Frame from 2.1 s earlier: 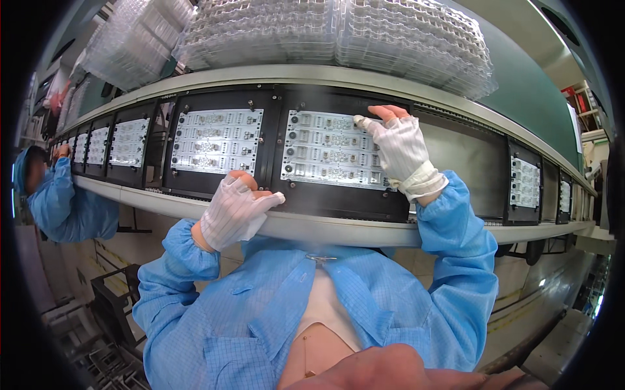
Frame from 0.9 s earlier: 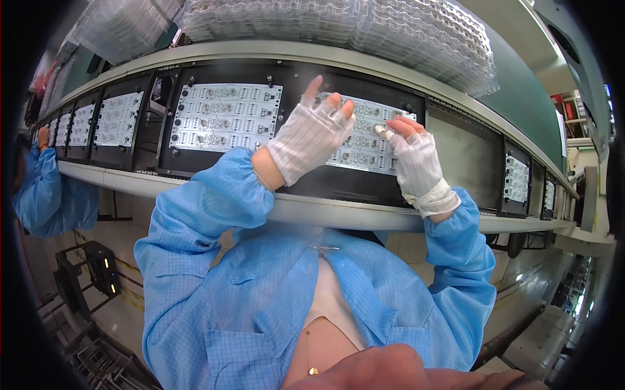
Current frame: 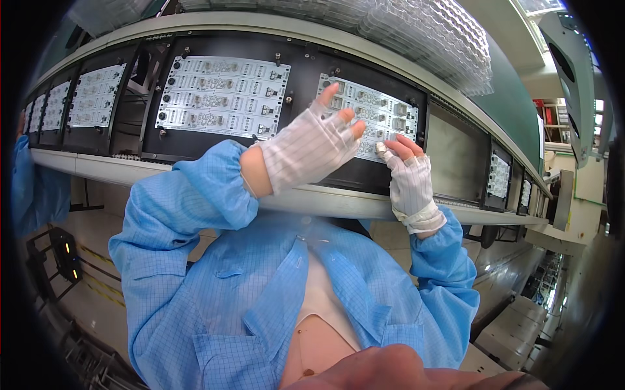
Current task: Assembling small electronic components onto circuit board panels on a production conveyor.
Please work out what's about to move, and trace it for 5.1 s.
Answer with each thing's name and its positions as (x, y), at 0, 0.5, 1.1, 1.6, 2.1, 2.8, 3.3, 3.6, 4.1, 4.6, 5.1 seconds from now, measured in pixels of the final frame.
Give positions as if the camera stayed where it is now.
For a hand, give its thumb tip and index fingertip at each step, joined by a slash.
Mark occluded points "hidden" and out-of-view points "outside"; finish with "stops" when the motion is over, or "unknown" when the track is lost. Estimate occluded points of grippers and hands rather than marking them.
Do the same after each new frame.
black carrier pallet with white circuit board panel: (365, 119) (365, 119) (365, 119) (365, 119) (365, 119) (365, 119) (365, 119) (365, 119) (396, 133) (400, 132) (426, 151)
left hand: (341, 150)/(351, 142) (324, 121)/(355, 117) (311, 103)/(343, 100) (316, 101)/(348, 97) (308, 81)/(341, 66) (300, 85)/(326, 70) (299, 82)/(327, 69) (331, 122)/(334, 104) (342, 120)/(337, 110) (332, 118)/(335, 113) (235, 88)/(245, 69)
right hand: (399, 170)/(381, 148) (419, 84)/(411, 56) (417, 88)/(404, 54) (402, 116)/(385, 89) (363, 91)/(344, 57) (353, 45)/(337, 12) (350, 45)/(323, 21) (424, 82)/(419, 46) (434, 146)/(450, 126) (436, 146)/(443, 122) (462, 174)/(473, 145)

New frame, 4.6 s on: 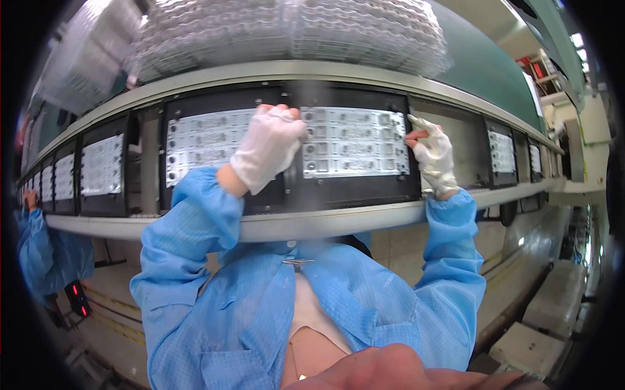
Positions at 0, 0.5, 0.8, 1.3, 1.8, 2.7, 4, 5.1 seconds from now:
black carrier pallet with white circuit board panel: (355, 142) (391, 149) (442, 154) (469, 153) stops
black carrier pallet with white circuit board panel: (221, 144) (221, 144) (224, 160) (273, 154) stops
small silver connector component: hidden hidden hidden hidden hidden (353, 66) (330, 108) (329, 126)
left hand: (300, 143)/(300, 139) (208, 139)/(211, 122) (163, 152)/(160, 135) (169, 54)/(176, 34) (137, 52)/(151, 25) (236, 125)/(254, 109) (248, 125)/(263, 111) (208, 45)/(215, 28)
right hand: (414, 143)/(415, 118) (449, 164)/(453, 132) (481, 165)/(489, 138) (474, 111)/(474, 77) (401, 18)/outside (370, 76)/(361, 40) (347, 118)/(340, 74) (344, 127)/(319, 109)

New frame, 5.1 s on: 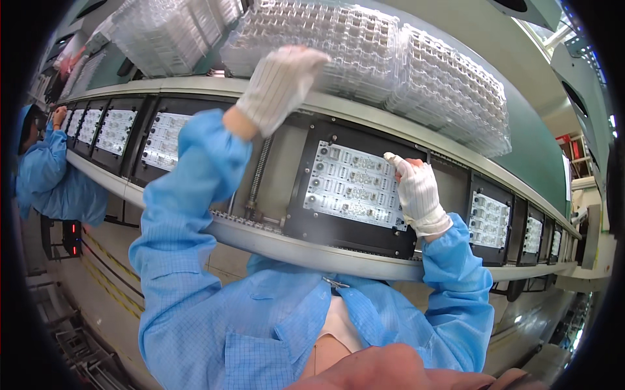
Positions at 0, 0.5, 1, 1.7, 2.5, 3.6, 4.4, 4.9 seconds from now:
small silver connector component: hidden hidden hidden (442, 142) (416, 174) (416, 191) (430, 191) (430, 191)
left hand: (313, 72)/(324, 59) (293, 20)/(310, 9) (327, 135)/(354, 113) (338, 167)/(359, 159) (346, 172)/(360, 166) (345, 74)/(360, 63) (371, 86)/(394, 74) (358, 189)/(382, 180)
right hand: (403, 177)/(389, 157) (466, 122)/(463, 94) (469, 87)/(467, 77) (446, 149)/(443, 119) (419, 182)/(415, 149) (420, 192)/(408, 172) (485, 115)/(481, 102) (488, 108)/(484, 95)

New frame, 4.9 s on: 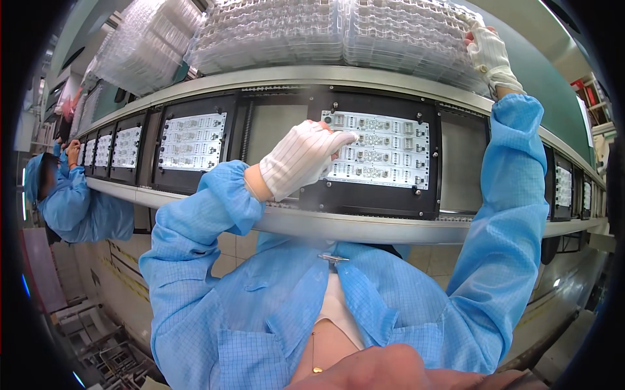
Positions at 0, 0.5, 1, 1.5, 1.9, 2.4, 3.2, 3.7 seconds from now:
small silver connector component: hidden (454, 75) (442, 130) (421, 159) (416, 157) (401, 162) (375, 170) (375, 170)
left hand: (329, 154)/(352, 138) (336, 151)/(357, 141) (341, 154)/(363, 138) (345, 154)/(360, 139) (329, 151)/(342, 138) (321, 192)/(334, 189) (273, 196)/(275, 197) (202, 31)/(208, 17)
right hand: (475, 41)/(467, 27) (468, 81)/(454, 46) (444, 136)/(431, 102) (431, 163)/(420, 128) (425, 163)/(410, 133) (430, 164)/(414, 147) (485, 51)/(479, 36) (500, 75)/(492, 45)

